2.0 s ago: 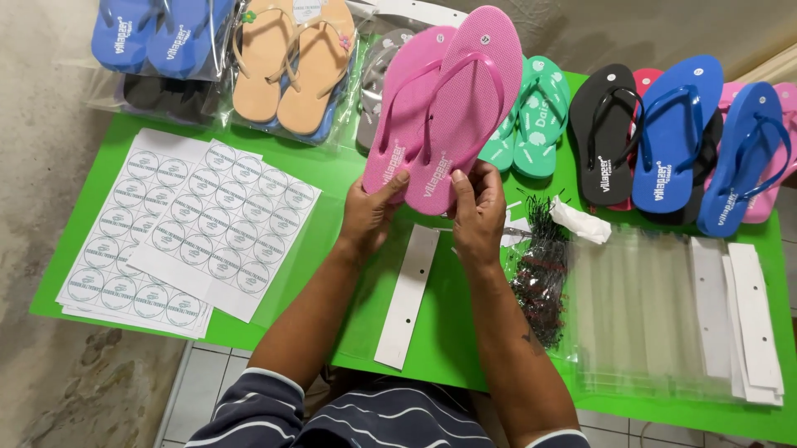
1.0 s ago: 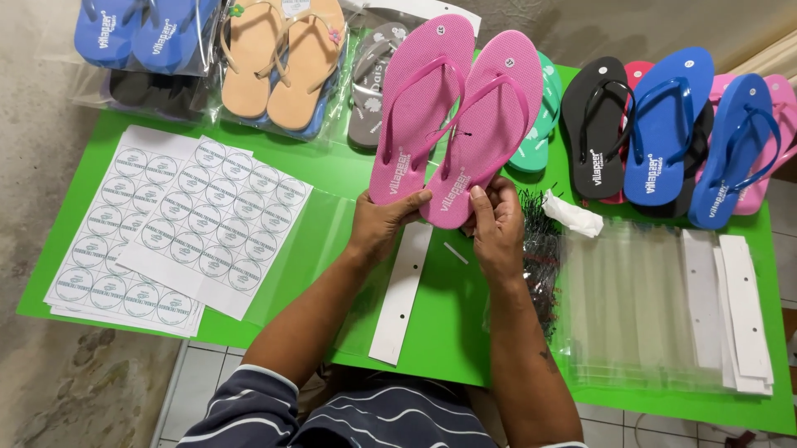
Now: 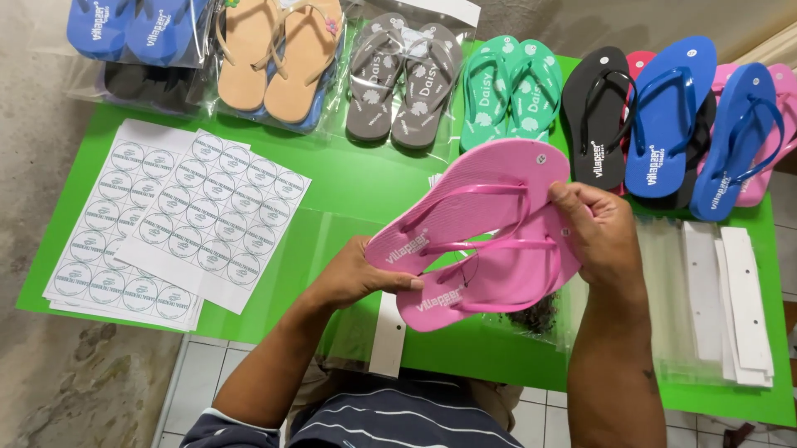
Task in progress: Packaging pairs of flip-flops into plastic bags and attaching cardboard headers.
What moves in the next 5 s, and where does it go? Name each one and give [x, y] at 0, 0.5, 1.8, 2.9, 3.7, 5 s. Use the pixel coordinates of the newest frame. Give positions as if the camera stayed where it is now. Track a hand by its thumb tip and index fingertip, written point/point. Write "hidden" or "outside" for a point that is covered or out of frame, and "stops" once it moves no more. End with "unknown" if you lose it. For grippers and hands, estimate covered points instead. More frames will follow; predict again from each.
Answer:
pair of pink flip-flops: [483, 234] [503, 340] [497, 296] [431, 270] [427, 264] [439, 232]
clear plastic bag with white header: [321, 284] [321, 284] [321, 294] [373, 270] [369, 259] [392, 266]
left hand: [425, 287]/[420, 268] [432, 370]/[430, 351] [391, 275]/[392, 243] [471, 263]/[482, 210] [447, 251]/[454, 203] [458, 336]/[478, 305]
right hand: [557, 185]/[551, 206] [563, 308]/[553, 310] [554, 272]/[547, 275] [496, 275]/[494, 274] [479, 276]/[483, 263] [492, 271]/[484, 269]

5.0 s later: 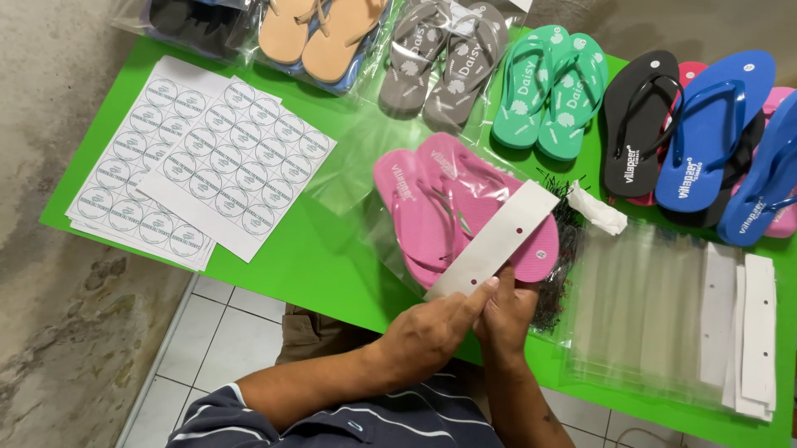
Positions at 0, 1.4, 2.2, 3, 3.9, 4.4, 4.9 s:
pair of pink flip-flops: [458, 212] [389, 198] [399, 201] [402, 198] [402, 203] [376, 201] [364, 210]
clear plastic bag with white header: [423, 205] [398, 206] [409, 214] [415, 210] [413, 216] [390, 209] [373, 217]
left hand: [464, 313]/[490, 285] [499, 263]/[532, 217] [340, 161]/[323, 157] [344, 166]/[331, 160] [341, 162]/[335, 178] [317, 169]/[305, 168] [351, 220]/[323, 171]
right hand: [506, 258]/[497, 255] [416, 221]/[434, 201] [422, 278]/[479, 227] [450, 226]/[455, 229] [449, 229]/[463, 240] [431, 233]/[438, 234] [459, 244]/[460, 252]

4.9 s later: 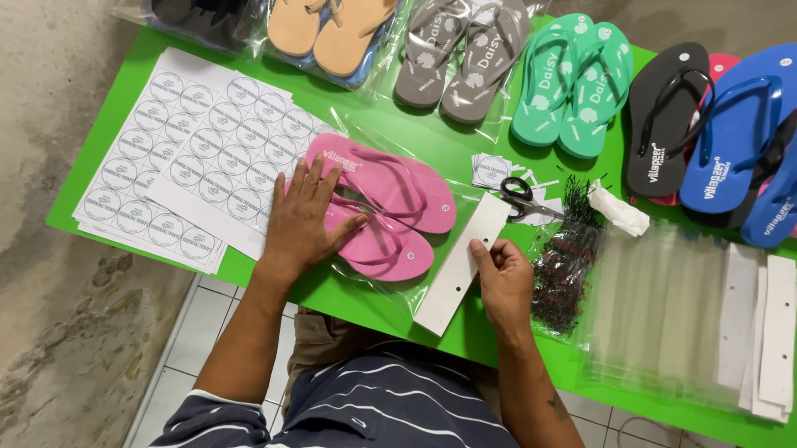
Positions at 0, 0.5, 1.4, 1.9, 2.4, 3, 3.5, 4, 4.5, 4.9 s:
left hand: [368, 221]/[337, 170] [387, 198]/[351, 144] [507, 199]/[501, 198] [508, 189]/[495, 190] [509, 193]/[497, 191] [513, 199]/[503, 196] [437, 146]/[425, 140] [499, 258]/[495, 214] [463, 252]/[483, 216] [468, 257]/[490, 225]
right hand: [477, 245]/[477, 252] [485, 238]/[481, 245] [466, 243]/[471, 260] [444, 308]/[440, 307] [450, 307]/[441, 318] [457, 303]/[450, 322] [461, 300]/[446, 314] [482, 296]/[451, 301] [541, 227]/[536, 227] [501, 180]/[515, 156]

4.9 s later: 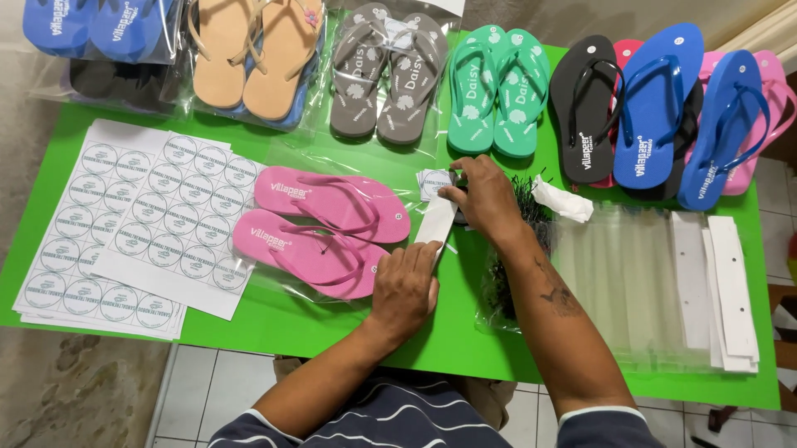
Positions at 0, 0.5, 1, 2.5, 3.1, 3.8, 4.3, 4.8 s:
small printed paper label: [435, 183] [435, 185] [439, 179] [441, 236] [458, 260] [387, 248] [373, 251] [380, 256]
left hand: [427, 274]/[439, 240] [428, 270]/[439, 242] [430, 270]/[440, 243] [430, 238]/[422, 251] [420, 282]/[421, 273] [451, 309]/[429, 286] [376, 345]/[403, 325] [387, 346]/[400, 337]
right hand: [446, 192]/[455, 167] [444, 188]/[457, 176] [456, 175]/[459, 173] [458, 237]/[459, 238] [473, 264]/[473, 275] [426, 256]/[425, 267] [424, 300]/[418, 313] [410, 295]/[407, 299]

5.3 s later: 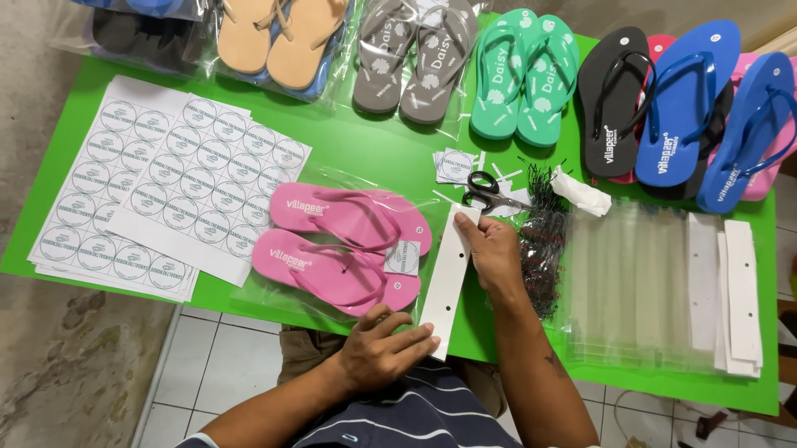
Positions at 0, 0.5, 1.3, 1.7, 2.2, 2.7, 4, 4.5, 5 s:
pair of pink flip-flops: [342, 249] [349, 259] [352, 271] [342, 279] [340, 286] [342, 256] [407, 20] stops
clear plastic bag with white header: [357, 255] [366, 260] [357, 253] [347, 262] [345, 269] [352, 236] [414, 13] [413, 17] [413, 20]
small printed paper label: [402, 256] [407, 254] [372, 210] [358, 218] [352, 224] [354, 192] outside stops
left hand: [436, 341]/[434, 340] [450, 206]/[454, 188] [321, 161]/[316, 156] [193, 354]/[213, 349] [324, 352]/[321, 332] [330, 331]/[323, 309] [398, 64]/[387, 79] [399, 98]/[387, 130] [453, 41]/outside
right hand: [457, 217]/[459, 235] [451, 202]/[451, 212] [446, 196]/[449, 207] [431, 206]/[432, 215] [428, 214]/[429, 222] [497, 195]/[481, 195] [603, 192]/[575, 207] [592, 191]/[567, 207] [579, 194]/[558, 206]

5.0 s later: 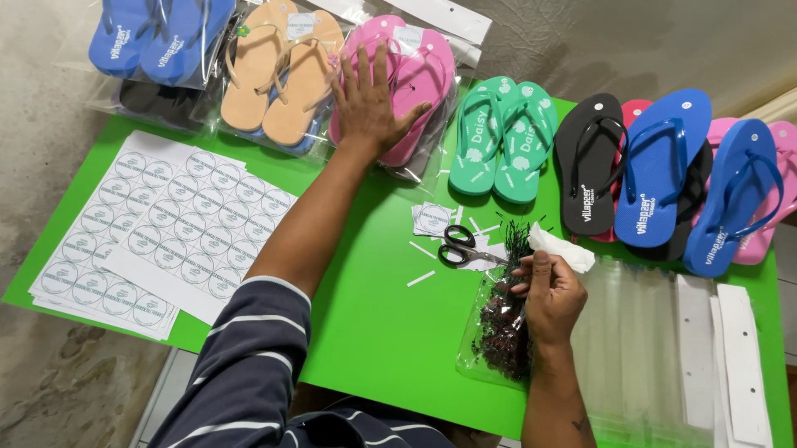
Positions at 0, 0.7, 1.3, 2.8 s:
left hand: [429, 106]/[379, 46] [423, 106]/[368, 58] [426, 289]/[403, 242] [450, 270]/[421, 209]
right hand: [541, 252]/[524, 262] [533, 253]/[520, 261] [528, 255]/[512, 271] [541, 273]/[525, 275]

